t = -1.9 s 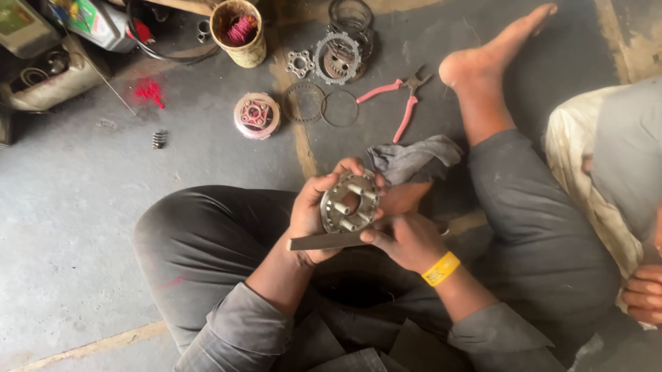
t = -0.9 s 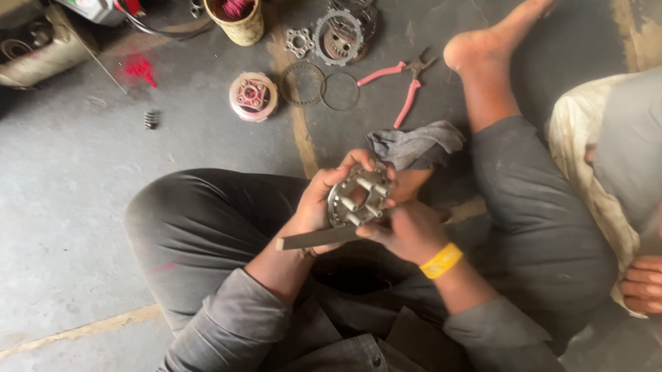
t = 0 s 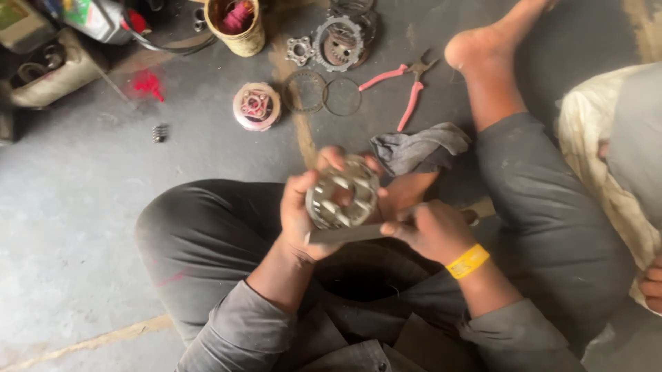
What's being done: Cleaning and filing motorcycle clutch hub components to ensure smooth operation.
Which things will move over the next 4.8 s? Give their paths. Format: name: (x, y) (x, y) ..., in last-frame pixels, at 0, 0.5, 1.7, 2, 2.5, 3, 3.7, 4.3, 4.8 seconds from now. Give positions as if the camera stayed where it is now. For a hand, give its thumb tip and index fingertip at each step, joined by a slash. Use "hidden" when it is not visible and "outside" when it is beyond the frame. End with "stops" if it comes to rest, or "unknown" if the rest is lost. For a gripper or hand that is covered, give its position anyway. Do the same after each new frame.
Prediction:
round silver clutch hub with posts: (342, 196) (348, 197) (348, 185) (347, 180) (349, 184) (354, 187) (340, 182) (347, 201) (346, 208)
flat metal hand file: (381, 229) (360, 232) (476, 176) (456, 167) (473, 167) (445, 165) (379, 226) (368, 234) (364, 238)
left hand: (309, 168)/(337, 164) (325, 169)/(354, 165) (310, 161)/(346, 141) (304, 159)/(342, 139) (300, 155)/(358, 131) (311, 162)/(367, 135) (290, 144)/(337, 143) (307, 160)/(362, 162) (312, 166)/(357, 190)
right hand: (383, 234)/(398, 231) (367, 232)/(378, 220) (442, 200)/(435, 211) (435, 192)/(427, 204) (466, 173)/(442, 188) (434, 184)/(421, 190) (374, 242)/(396, 222) (368, 239)/(386, 232) (368, 241)/(382, 230)

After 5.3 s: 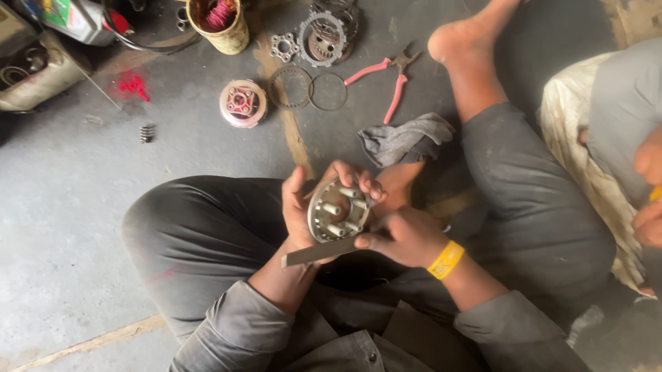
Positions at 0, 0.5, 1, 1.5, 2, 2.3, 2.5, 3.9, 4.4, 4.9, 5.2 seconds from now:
round silver clutch hub with posts: (338, 212) (331, 213) (338, 210) (325, 205) (340, 209) (338, 206) (327, 205) (334, 202) (336, 200) (332, 196) (332, 196)
flat metal hand file: (355, 243) (373, 236) (342, 245) (371, 237) (347, 244) (344, 242) (373, 237) (354, 247) stops
left hand: (302, 165)/(350, 187) (284, 159)/(338, 185) (304, 159)/(353, 188) (273, 161)/(328, 181) (296, 162)/(350, 185) (291, 160)/(347, 182) (268, 159)/(326, 179) (293, 154)/(341, 169) (299, 156)/(344, 164) (295, 156)/(336, 161) (295, 157)/(336, 161)
right hand: (357, 245)/(371, 240) (374, 241)/(388, 232) (346, 248)/(354, 235) (371, 239)/(396, 247) (349, 245)/(360, 230) (344, 243)/(345, 224) (372, 237)/(397, 246) (350, 261)/(378, 244) stops

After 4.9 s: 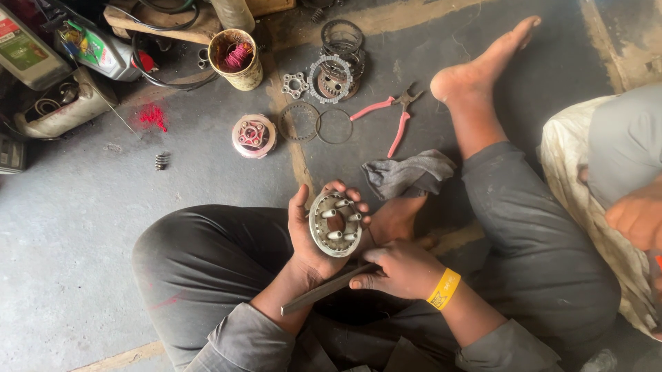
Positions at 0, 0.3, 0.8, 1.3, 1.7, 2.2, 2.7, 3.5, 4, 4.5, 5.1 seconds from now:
round silver clutch hub with posts: (335, 223) (335, 224) (337, 223) (334, 222) (329, 219) (334, 227) (351, 239) (336, 233) (340, 237) stops
flat metal hand file: (354, 276) (353, 276) (358, 277) (363, 272) (358, 269) (366, 262) (352, 274) (356, 267) (354, 269) (363, 267) (365, 265)
left hand: (301, 185)/(340, 190) (301, 185)/(340, 191) (303, 185)/(341, 191) (302, 185)/(339, 189) (290, 180)/(332, 179) (291, 184)/(353, 176) (316, 198)/(370, 217) (301, 194)/(349, 208) (283, 194)/(341, 210) (307, 193)/(358, 217) (303, 191)/(356, 214)
right hand: (352, 286)/(374, 270) (352, 287)/(375, 273) (357, 289)/(369, 272) (362, 280)/(366, 269) (358, 282)/(369, 269) (355, 278)/(372, 261) (349, 279)/(354, 255) (353, 273)/(374, 267) (356, 272)/(368, 254) (359, 274)/(375, 256) (359, 264)/(374, 259)

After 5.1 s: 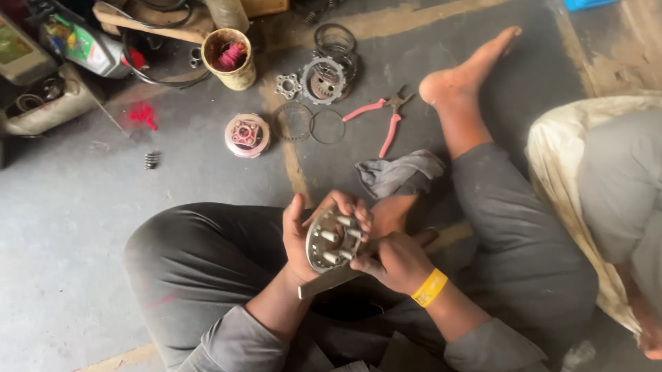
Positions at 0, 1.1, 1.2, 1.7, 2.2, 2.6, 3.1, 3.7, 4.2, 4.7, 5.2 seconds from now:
round silver clutch hub with posts: (334, 240) (336, 231) (329, 231) (319, 230) (335, 236) (325, 237) (330, 233) (316, 236) (339, 240) (321, 234) (344, 241)
flat metal hand file: (357, 267) (356, 264) (356, 265) (371, 257) (346, 270) (367, 266) (373, 261) (368, 266) (342, 273) (367, 267) (356, 275)
left hand: (297, 193)/(349, 215) (302, 190)/(346, 207) (293, 189)/(338, 207) (276, 192)/(320, 203) (297, 184)/(346, 206) (298, 194)/(338, 211) (292, 194)/(330, 207) (281, 196)/(323, 208) (304, 198)/(342, 213) (290, 195)/(330, 207) (309, 200)/(348, 210)
right hand: (351, 265)/(365, 260) (353, 268)/(366, 263) (351, 269)/(365, 265) (364, 261)/(381, 255) (342, 270)/(346, 239) (359, 268)/(375, 262) (364, 261)/(382, 254) (358, 264)/(374, 270) (336, 274)/(346, 249) (356, 265)/(381, 277) (349, 274)/(353, 277)

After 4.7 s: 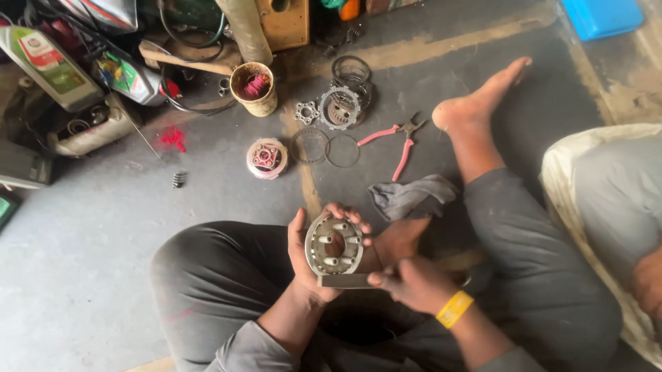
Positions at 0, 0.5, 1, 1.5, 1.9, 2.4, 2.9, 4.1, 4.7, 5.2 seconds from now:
round silver clutch hub with posts: (334, 245) (356, 252) (335, 242) (348, 245) (347, 244) (339, 255) (324, 219) (359, 248) (348, 253) (352, 256)
flat metal hand file: (379, 280) (368, 288) (384, 273) (353, 280) (355, 278) (369, 284) (380, 259) (359, 280) (377, 279) (360, 287)
left hand: (306, 207)/(343, 219) (323, 213)/(361, 223) (294, 206)/(337, 213) (315, 207)/(358, 220) (314, 202)/(359, 220) (297, 212)/(344, 226) (281, 194)/(323, 182) (343, 225)/(386, 222) (332, 223)/(360, 232) (329, 231)/(349, 238)
right hand: (368, 278)/(393, 291) (361, 286)/(365, 290) (374, 271)/(394, 284) (348, 280)/(357, 272) (352, 278)/(368, 281) (361, 286)/(380, 280) (374, 259)/(392, 271) (359, 286)/(368, 248) (371, 287)/(383, 281) (357, 291)/(361, 263)

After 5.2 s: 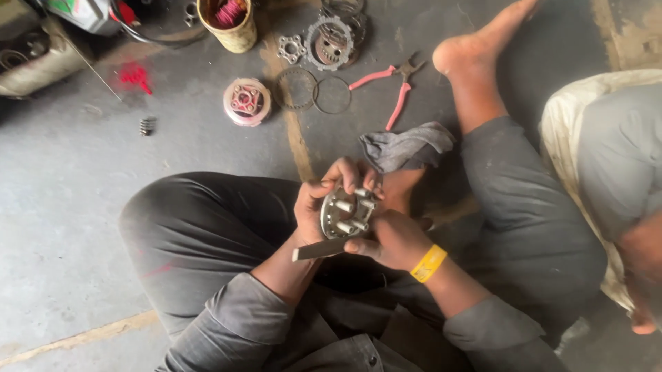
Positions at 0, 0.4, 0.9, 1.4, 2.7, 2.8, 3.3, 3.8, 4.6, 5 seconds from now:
round silver clutch hub with posts: (348, 212) (346, 210) (345, 209) (348, 219) (360, 176) (373, 171) (407, 184) (422, 199) (424, 186) (413, 180)
flat metal hand file: (352, 243) (348, 241) (367, 239) (367, 244) (371, 210) (372, 217) (400, 218) (400, 205) (401, 182) (395, 188)
left hand: (323, 184)/(345, 192) (331, 179)/(349, 189) (317, 182)/(339, 188) (331, 189)/(354, 194) (313, 172)/(350, 120) (340, 163)/(375, 102) (321, 107)/(432, 118) (396, 121)/(441, 155) (390, 121)/(438, 147) (370, 121)/(427, 133)
right hand: (349, 247)/(353, 219) (345, 246)/(352, 216) (364, 243)/(380, 234) (364, 251)/(363, 231) (370, 206)/(376, 231) (377, 222)/(373, 229) (411, 279)/(409, 259) unknown

